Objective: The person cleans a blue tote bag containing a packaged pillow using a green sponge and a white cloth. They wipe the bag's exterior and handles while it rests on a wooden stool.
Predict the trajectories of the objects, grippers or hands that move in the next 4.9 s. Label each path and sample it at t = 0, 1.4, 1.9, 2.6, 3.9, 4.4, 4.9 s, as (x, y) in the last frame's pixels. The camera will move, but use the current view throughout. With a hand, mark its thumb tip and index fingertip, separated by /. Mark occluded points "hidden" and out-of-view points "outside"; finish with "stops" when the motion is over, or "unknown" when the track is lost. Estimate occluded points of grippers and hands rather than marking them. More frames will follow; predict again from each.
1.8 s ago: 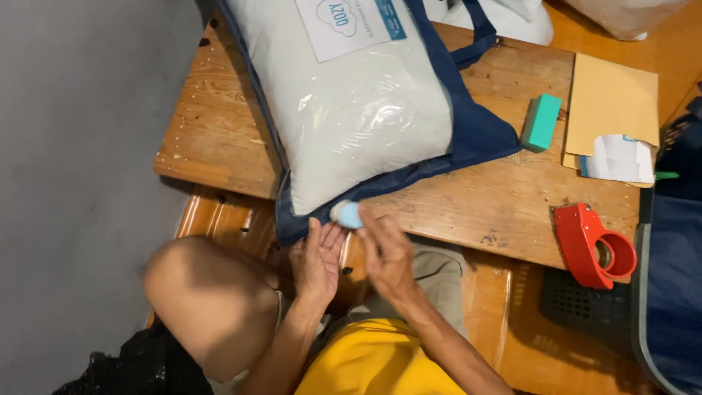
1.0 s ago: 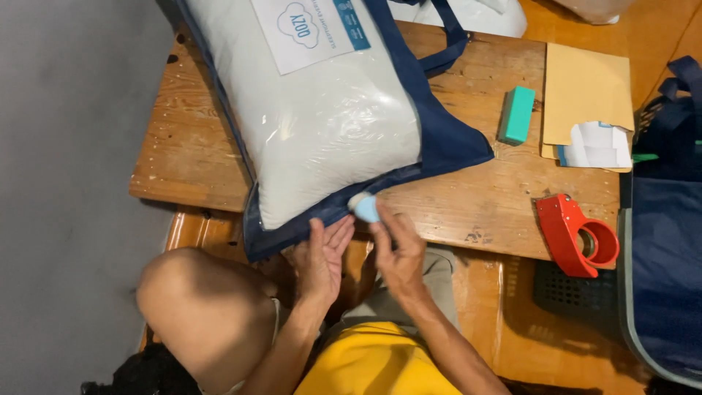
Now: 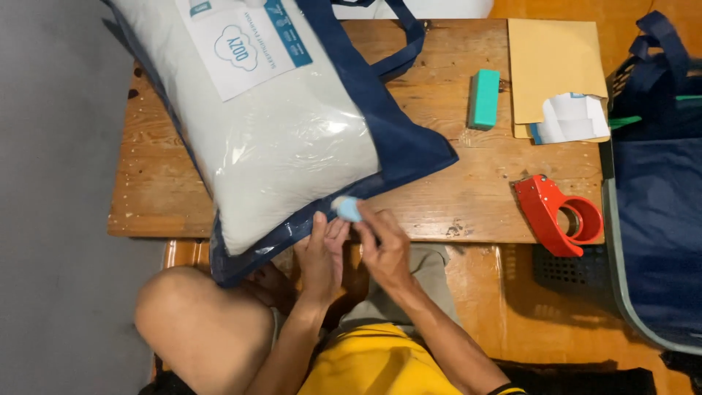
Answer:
navy tote bag with packaged pillow: (269, 104) (267, 92) (264, 94) (241, 107) (303, 59) (306, 73) (290, 76)
small light blue brush: (349, 208) (429, 182) (461, 169) (447, 186) (392, 150) (259, 168) (306, 147)
left hand: (320, 211)/(332, 204) (402, 169)/(411, 165) (403, 175)/(424, 172) (244, 260)/(235, 246) (274, 203)/(264, 202) (285, 211)/(283, 211) (245, 216)/(245, 203)
right hand: (359, 223)/(357, 206) (434, 199)/(441, 182) (464, 184)/(472, 168) (446, 202)/(468, 179) (403, 168)/(405, 140) (281, 175)/(262, 164) (320, 160)/(314, 133)

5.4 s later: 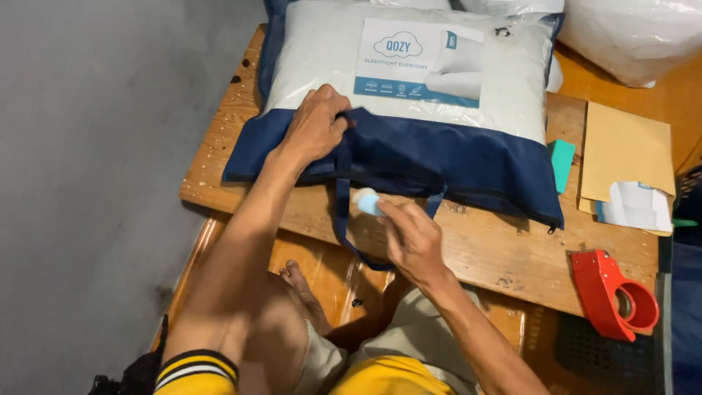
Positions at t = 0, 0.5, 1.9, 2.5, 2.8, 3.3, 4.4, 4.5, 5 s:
navy tote bag with packaged pillow: (406, 97) (402, 96) (426, 86) (404, 94) (403, 91) (403, 103) (398, 94) (399, 96) (404, 99)
small light blue brush: (370, 203) (368, 166) (538, 204) (382, 186) (344, 225) (347, 207) (398, 239) (459, 215) (439, 215)
left hand: (340, 119)/(350, 112) (338, 109)/(340, 112) (386, 239)/(432, 183) (360, 213)/(337, 218) (348, 231)/(347, 228) (350, 228)/(349, 228) (375, 184)/(371, 182) (413, 190)/(402, 200) (412, 235)/(406, 238)
right hand: (382, 216)/(378, 206) (377, 174)/(371, 167) (542, 221)/(566, 205) (391, 196)/(387, 177) (358, 230)/(347, 223) (357, 212)/(348, 203) (418, 259)/(411, 239) (468, 230)/(473, 213) (447, 226)/(445, 208)

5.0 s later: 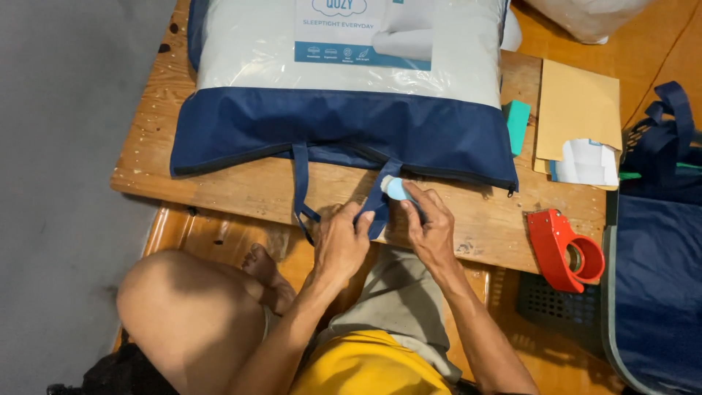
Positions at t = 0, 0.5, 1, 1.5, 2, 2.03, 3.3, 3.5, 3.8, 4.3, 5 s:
small light blue brush: (396, 189) (377, 214) (378, 204) (385, 184) (373, 201) (377, 193) (349, 211) (379, 191) (364, 195) (377, 189) (400, 181)
left hand: (370, 211)/(365, 214) (378, 225)/(379, 234) (377, 224)/(375, 231) (377, 197)/(370, 203) (378, 161)/(397, 159) (379, 161)/(396, 157) (336, 214)/(335, 208) (335, 208)/(342, 208) (345, 202)/(353, 199) (356, 196)/(356, 183) (389, 207)/(392, 192)
right hand: (404, 199)/(401, 181) (392, 223)/(382, 214) (391, 216)/(386, 216) (397, 192)/(390, 181) (381, 211)/(379, 211) (385, 205)/(381, 201) (356, 220)/(347, 207) (362, 213)/(376, 186) (368, 205)/(369, 198) (385, 200)/(384, 183) (411, 188)/(404, 176)

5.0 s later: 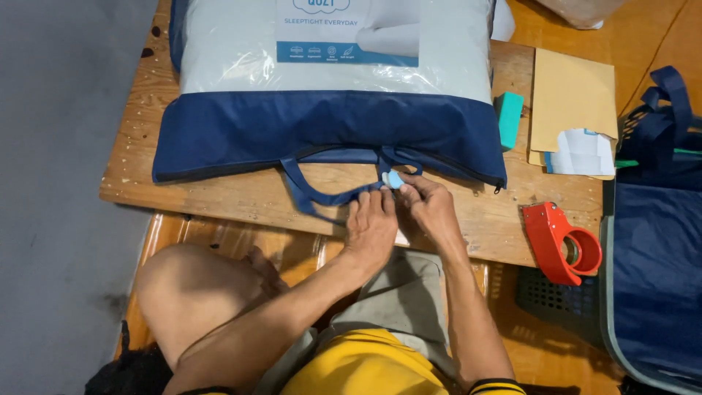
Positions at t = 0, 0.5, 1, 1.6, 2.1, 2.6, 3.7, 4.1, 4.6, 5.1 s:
navy tote bag with packaged pillow: (336, 63) (333, 61) (336, 62) (334, 63) (335, 66) (335, 68) (334, 64) (337, 64) (364, 57) (355, 46)
small light blue brush: (393, 180) (401, 178) (397, 184) (387, 184) (329, 196) (393, 206) (406, 230) (425, 194) stops
left hand: (383, 207)/(385, 192) (400, 229)/(393, 196) (359, 223)/(357, 194) (337, 238)/(333, 205) (325, 241)/(321, 202) (326, 245)/(329, 198) (349, 216)/(332, 197) (404, 217)/(388, 178) (413, 175)/(404, 201) (379, 40)/(373, 42)
right hand: (404, 186)/(397, 174) (411, 186)/(403, 173) (406, 193)/(400, 181) (400, 200)/(395, 180) (338, 217)/(334, 193) (405, 227)/(397, 212) (418, 247)/(414, 225) (433, 207)/(437, 186) stops

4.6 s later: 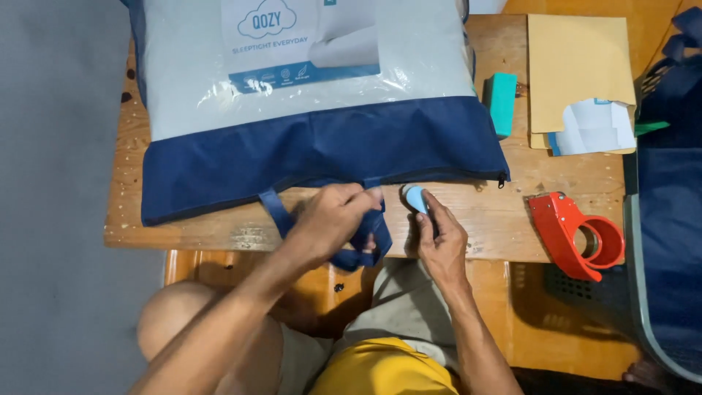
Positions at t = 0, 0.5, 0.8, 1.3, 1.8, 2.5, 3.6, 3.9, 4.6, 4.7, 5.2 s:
navy tote bag with packaged pillow: (310, 79) (307, 63) (300, 78) (302, 79) (300, 78) (300, 89) (284, 73) (282, 69) (269, 73) (266, 73) (251, 81)
small light blue brush: (416, 200) (410, 199) (354, 97) (374, 160) (352, 119) (327, 74) (342, 130) (343, 120) (319, 113) (354, 86) (334, 81)
left hand: (383, 195)/(381, 221) (331, 52)/(326, 55) (341, 59)/(329, 62) (340, 48)/(329, 57) (343, 51)/(336, 55) (325, 49)/(329, 47) (334, 107)/(345, 87) (333, 94)/(353, 69) (243, 25)/(329, 26) (241, 20)/(336, 21) outside/(331, 5)
right hand: (423, 215)/(424, 192) (419, 218)/(419, 193) (373, 111)/(360, 89) (388, 177)/(377, 152) (372, 138)/(357, 115) (343, 91)/(332, 68) (352, 160)/(353, 126) (351, 152)/(352, 117) (344, 143)/(331, 111) (371, 122)/(367, 82) (340, 110)/(353, 85)

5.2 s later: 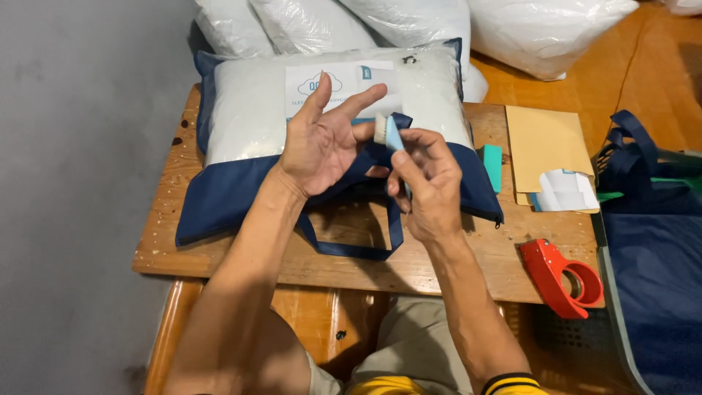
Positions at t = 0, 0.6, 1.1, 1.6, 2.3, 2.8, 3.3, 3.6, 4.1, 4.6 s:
navy tote bag with packaged pillow: (335, 129) (329, 132) (323, 124) (319, 116) (323, 120) (324, 121) (327, 119) (330, 122) (330, 130) (341, 129)
small light blue brush: (391, 134) (395, 111) (377, 96) (320, 128) (318, 131) (293, 187) (335, 179) (419, 212) (394, 237) (541, 190)
left hand: (323, 77)/(391, 87) (354, 111)/(374, 93) (309, 18)/(381, 71) (327, 34)/(371, 44) (341, 73)/(347, 65) (349, 90)/(348, 61) (340, 87)/(340, 61) (355, 96)/(344, 66) (310, 199)/(318, 186) (315, 202)/(271, 152)
right hand: (395, 153)/(402, 138) (406, 131)/(409, 111) (381, 113)/(382, 96) (344, 150)/(324, 137) (337, 146)/(320, 127) (312, 200)/(294, 192) (351, 197)/(340, 179) (415, 223)/(436, 205) (389, 246)/(392, 242) (527, 201)/(529, 198)

